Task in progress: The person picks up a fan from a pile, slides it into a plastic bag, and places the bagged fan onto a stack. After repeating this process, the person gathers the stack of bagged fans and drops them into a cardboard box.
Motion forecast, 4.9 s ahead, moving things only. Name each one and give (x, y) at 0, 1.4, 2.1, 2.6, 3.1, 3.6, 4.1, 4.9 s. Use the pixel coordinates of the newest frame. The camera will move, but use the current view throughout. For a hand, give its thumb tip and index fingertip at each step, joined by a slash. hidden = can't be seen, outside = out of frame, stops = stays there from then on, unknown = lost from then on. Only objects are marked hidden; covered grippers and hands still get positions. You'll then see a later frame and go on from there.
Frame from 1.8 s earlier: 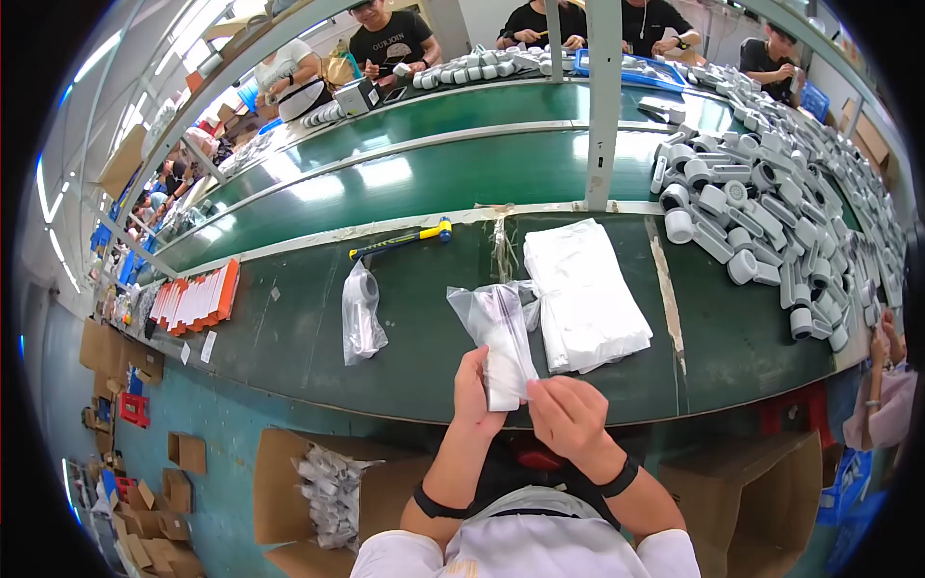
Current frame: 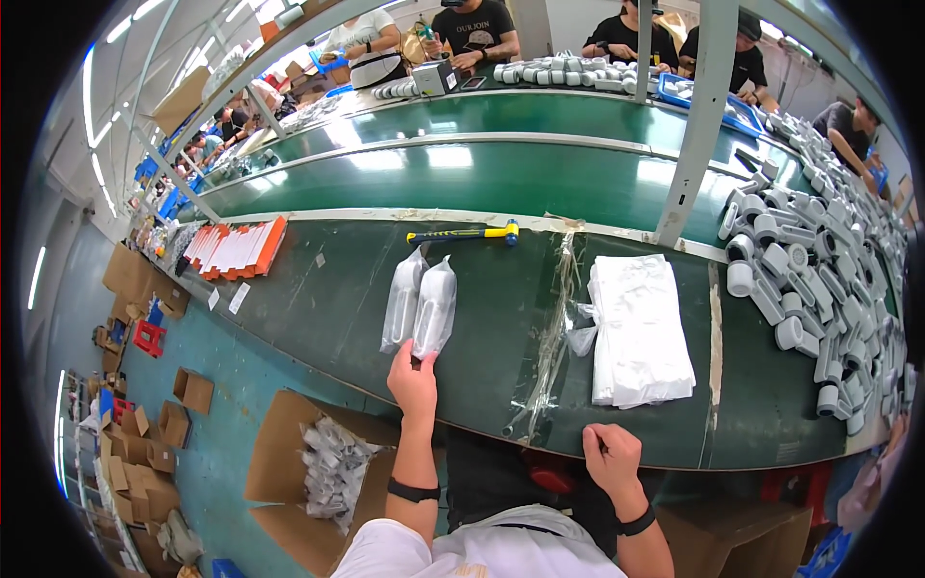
white handheld fan: (798, 338) (785, 345) (739, 455) (719, 458) (682, 447) (642, 436) (639, 429) (648, 413)
left hand: (430, 353)/(407, 340) (478, 377)/(475, 371) (636, 403)/(641, 389) (631, 383)/(633, 378) (644, 371)/(645, 364) (628, 379)/(632, 372) (617, 369)/(624, 364) (621, 374)/(626, 370)

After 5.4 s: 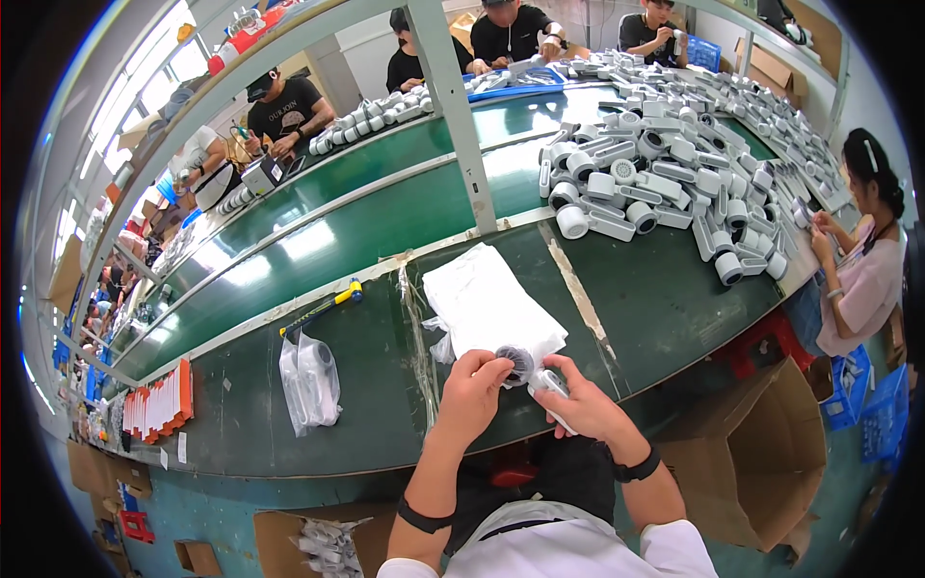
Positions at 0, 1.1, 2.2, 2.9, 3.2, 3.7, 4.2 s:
white handheld fan: (533, 377) (535, 369) (543, 352) (491, 373) (456, 380) (429, 375) (401, 385)
clear plastic bag: (506, 329) (517, 347) (532, 345) (485, 367) (449, 376) (423, 373) (401, 385)
left hand: (511, 378)/(506, 365) (516, 389)/(529, 371) (515, 395)/(515, 387) (501, 384)/(503, 376) (451, 373)/(469, 357) (436, 378)/(435, 360) (415, 398)/(403, 380)
right hand: (538, 395)/(545, 365) (535, 387)/(555, 350) (555, 356)/(550, 346) (525, 376)/(515, 372) (521, 381)/(519, 373) (498, 403)/(512, 365) (478, 414)/(478, 407)

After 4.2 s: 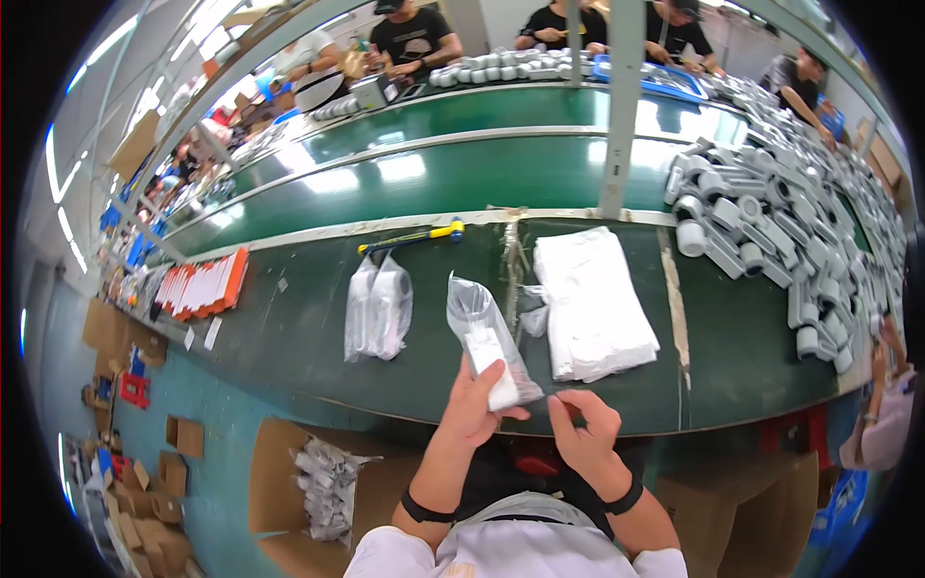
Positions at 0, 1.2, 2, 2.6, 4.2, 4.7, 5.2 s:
white handheld fan: (484, 341) (347, 308) stops
clear plastic bag: (484, 341) (347, 308) stops
white handheld fan: (765, 264) (765, 264) (767, 276) (774, 328) (669, 414) (610, 407) (624, 379)
left hand: (497, 361)/(487, 337) (405, 348)/(400, 337) (451, 378)/(453, 378) (469, 362)/(471, 358) (603, 351)/(600, 345) (602, 343)/(602, 338) (593, 350)/(602, 344)
right hand: (555, 398)/(559, 391) (575, 407)/(574, 405) (770, 296)/(779, 270) (760, 353)/(769, 344) (653, 436)/(666, 425) (616, 432)/(629, 392) (630, 398)/(639, 354)

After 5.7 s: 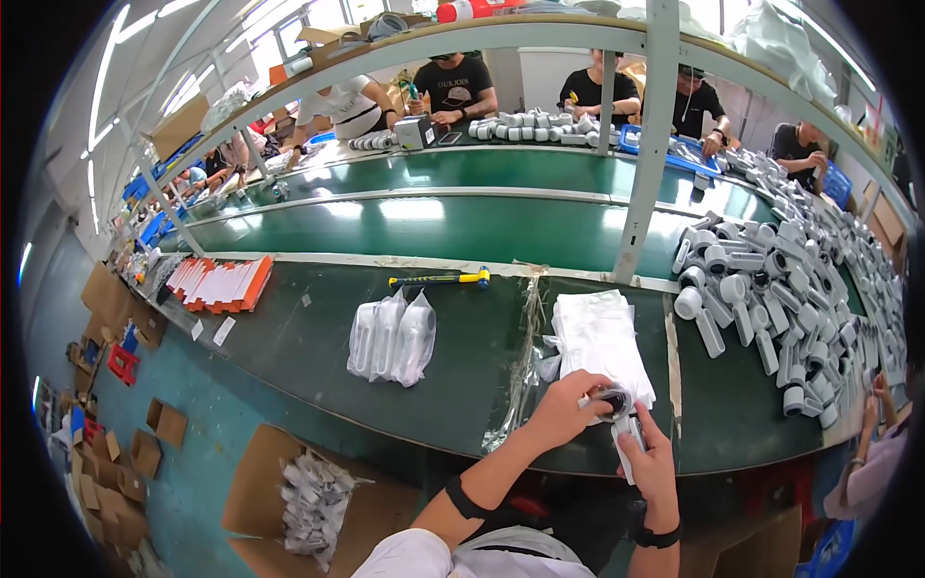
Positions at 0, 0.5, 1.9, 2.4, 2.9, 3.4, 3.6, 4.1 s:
white handheld fan: (622, 419) (615, 417) (614, 407) (615, 407) (548, 395) (550, 384) (554, 383) (560, 384)
clear plastic bag: (606, 376) (609, 385) (612, 384) (611, 398) (561, 385) (556, 381) stops
left hand: (606, 404)/(607, 385) (601, 399)/(612, 390) (602, 402)/(606, 395) (598, 452)/(603, 443) (527, 376)/(563, 380) (524, 373)/(565, 372) (531, 378)/(565, 376) (540, 380)/(570, 376)
right hand: (623, 438)/(634, 404) (610, 432)/(629, 398) (612, 422)/(622, 397) (631, 410)/(625, 401) (600, 410)/(591, 403) (597, 447)/(602, 435) (579, 440)/(610, 414) (575, 433)/(576, 419)

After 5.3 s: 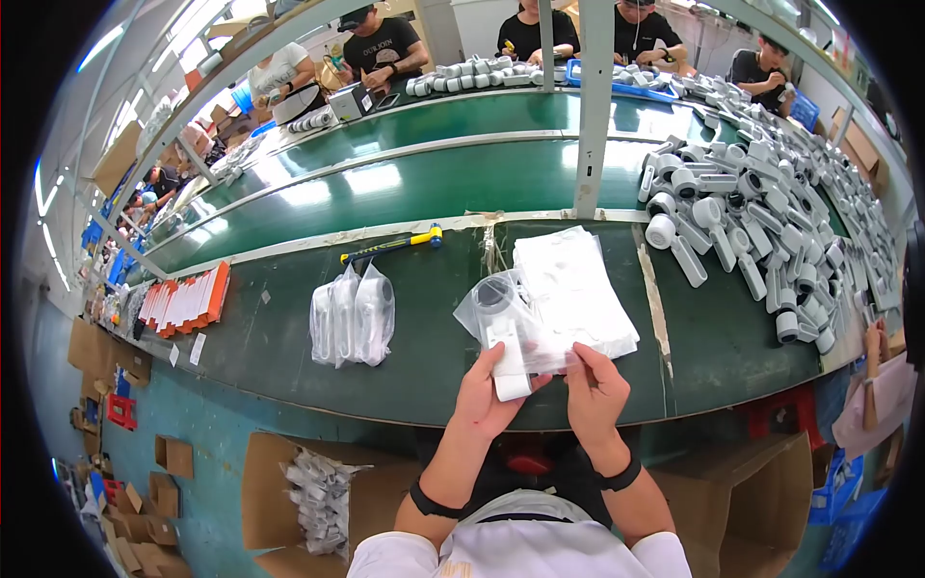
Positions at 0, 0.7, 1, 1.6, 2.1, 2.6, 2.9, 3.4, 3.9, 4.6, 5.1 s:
white handheld fan: (502, 331) (490, 329) (502, 334) (492, 338) (424, 334) (301, 330) (314, 321) stops
clear plastic bag: (513, 327) (490, 327) (497, 330) (483, 331) (419, 335) (300, 329) (311, 320) stops
white handheld fan: (675, 247) (675, 247) (675, 247) (675, 247) (675, 247) (675, 247) (675, 247) (675, 247) (677, 248) (569, 422) (679, 406)
left hand: (497, 341)/(522, 329) (504, 344)/(504, 319) (499, 342)/(521, 326) (494, 342)/(497, 325) (428, 352)/(425, 339) (306, 338)/(296, 338) (311, 324)/(293, 321) (454, 377)/(451, 367) (452, 378)/(448, 367) (546, 397)/(558, 368) (577, 367)/(577, 355)
right hand: (571, 359)/(572, 348) (529, 371)/(536, 364) (532, 375)/(539, 375) (535, 379)/(530, 377) (528, 401)/(528, 402) (540, 405)/(543, 403) (543, 404)/(546, 402) (701, 325)/(706, 318) (674, 270)/(685, 265) (563, 463)/(554, 432) (644, 440)/(649, 407)

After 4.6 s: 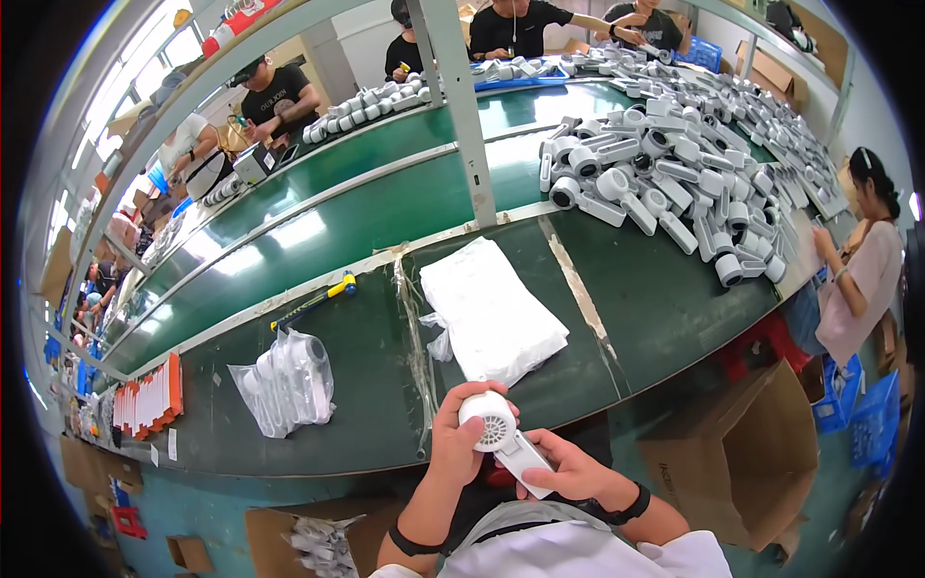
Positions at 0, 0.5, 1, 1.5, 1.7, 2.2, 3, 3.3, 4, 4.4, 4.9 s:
white handheld fan: (504, 439) (620, 392) (600, 397) (556, 409) (538, 399) (525, 404) (532, 414) (524, 404) (535, 387) (540, 379) (528, 385)
clear plastic bag: hidden hidden hidden (500, 316) (498, 316) (500, 318) (500, 321) (503, 326) (507, 343) (514, 343) (516, 363)
left hand: (478, 419)/(487, 386) (515, 376)/(510, 365) (507, 362)/(503, 359) (503, 350)/(503, 344) (499, 351)/(499, 345) (488, 353)/(491, 346) (488, 356)/(492, 351) (490, 365)/(494, 362) (521, 399)/(522, 381) (511, 385)/(514, 374) (516, 395)/(516, 384)
right hand: (524, 473)/(509, 445) (602, 429)/(598, 395) (588, 427)/(587, 400) (558, 433)/(550, 418) (547, 421)/(539, 407) (544, 424)/(538, 359) (553, 428)/(541, 357) (543, 421)/(518, 370) (540, 403)/(539, 361) (542, 390)/(535, 359) (532, 393)/(531, 368)

